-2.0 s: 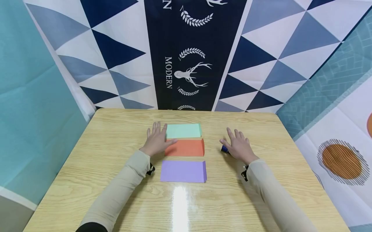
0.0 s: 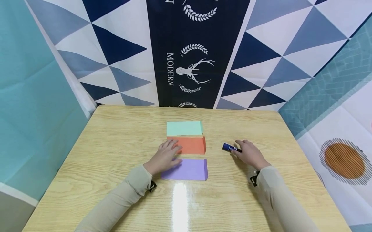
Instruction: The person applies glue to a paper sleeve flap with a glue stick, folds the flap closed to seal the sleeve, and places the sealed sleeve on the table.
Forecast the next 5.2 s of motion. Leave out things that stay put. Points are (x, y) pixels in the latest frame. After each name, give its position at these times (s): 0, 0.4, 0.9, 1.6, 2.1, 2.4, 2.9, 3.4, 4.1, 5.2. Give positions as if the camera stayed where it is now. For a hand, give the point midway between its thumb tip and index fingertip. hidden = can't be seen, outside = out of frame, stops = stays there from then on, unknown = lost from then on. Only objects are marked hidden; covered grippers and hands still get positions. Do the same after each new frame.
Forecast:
blue and white glue stick: (234, 149) (234, 149) (234, 149) (234, 149) (233, 148) (232, 146) (229, 143) (226, 141) (212, 146) (208, 150)
dark blue glue stick cap: (226, 147) (226, 147) (226, 147) (226, 147) (225, 144) (224, 142) (222, 139) (217, 136) (204, 140) (199, 145)
left hand: (189, 154) (188, 160) (189, 166) (188, 168) (189, 169) (190, 169) (191, 169) (192, 169) (192, 168) (195, 158)
right hand: (240, 146) (240, 149) (239, 149) (239, 150) (237, 149) (237, 148) (234, 144) (228, 143) (216, 147) (211, 151)

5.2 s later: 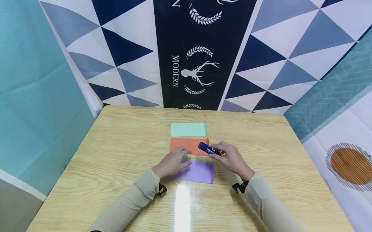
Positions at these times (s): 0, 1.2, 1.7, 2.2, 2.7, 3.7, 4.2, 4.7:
dark blue glue stick cap: (203, 146) (199, 151) (198, 151) (200, 151) (199, 149) (199, 150) (200, 149) (195, 148)
left hand: (198, 158) (208, 151) (207, 151) (208, 152) (208, 150) (208, 153) (209, 152) (206, 149)
right hand: (214, 152) (210, 157) (211, 160) (212, 159) (212, 157) (211, 157) (214, 156) (218, 155)

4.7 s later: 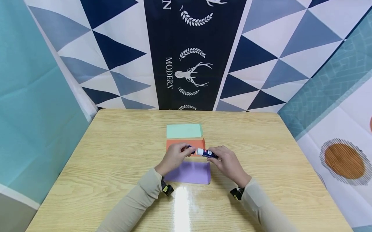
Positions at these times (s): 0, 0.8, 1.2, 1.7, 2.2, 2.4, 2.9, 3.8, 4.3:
blue and white glue stick: (208, 153) (207, 154) (208, 154) (211, 154) (215, 155) (218, 156) stops
dark blue glue stick cap: (190, 149) (190, 148) (188, 148) (185, 146) (186, 142) (188, 138) (201, 137) (212, 144) (212, 148)
left hand: (201, 150) (200, 150) (198, 149) (194, 146) (194, 142) (197, 138) (210, 137) (219, 146) (219, 150)
right hand: (213, 155) (212, 155) (213, 155) (216, 156) (220, 158) (222, 157) (226, 157) stops

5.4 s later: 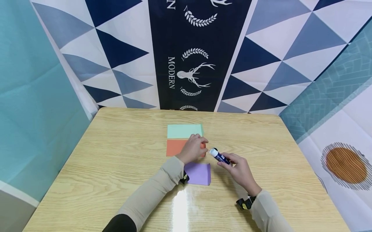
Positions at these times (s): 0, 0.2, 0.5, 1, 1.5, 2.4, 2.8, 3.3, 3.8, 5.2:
blue and white glue stick: (221, 157) (220, 157) (220, 157) (218, 156) (212, 157) (208, 159) (207, 159) (205, 157) stops
left hand: (214, 146) (211, 146) (210, 148) (209, 151) (211, 157) (212, 159) (211, 159) (209, 157) stops
right hand: (225, 159) (223, 159) (223, 159) (221, 158) (217, 159) (213, 161) (211, 160) (214, 160) (217, 162) (217, 163)

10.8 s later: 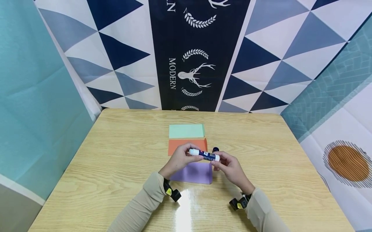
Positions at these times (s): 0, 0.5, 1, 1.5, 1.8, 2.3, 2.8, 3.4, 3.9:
blue and white glue stick: (205, 155) (205, 156) (207, 157) (207, 155) (207, 156) (207, 156) (210, 157) stops
left hand: (208, 155) (208, 158) (211, 161) (211, 160) (211, 160) (209, 159) (202, 158) (200, 170) (198, 173)
right hand: (218, 159) (219, 158) (217, 155) (212, 154) (211, 156) (210, 157) (213, 156) stops

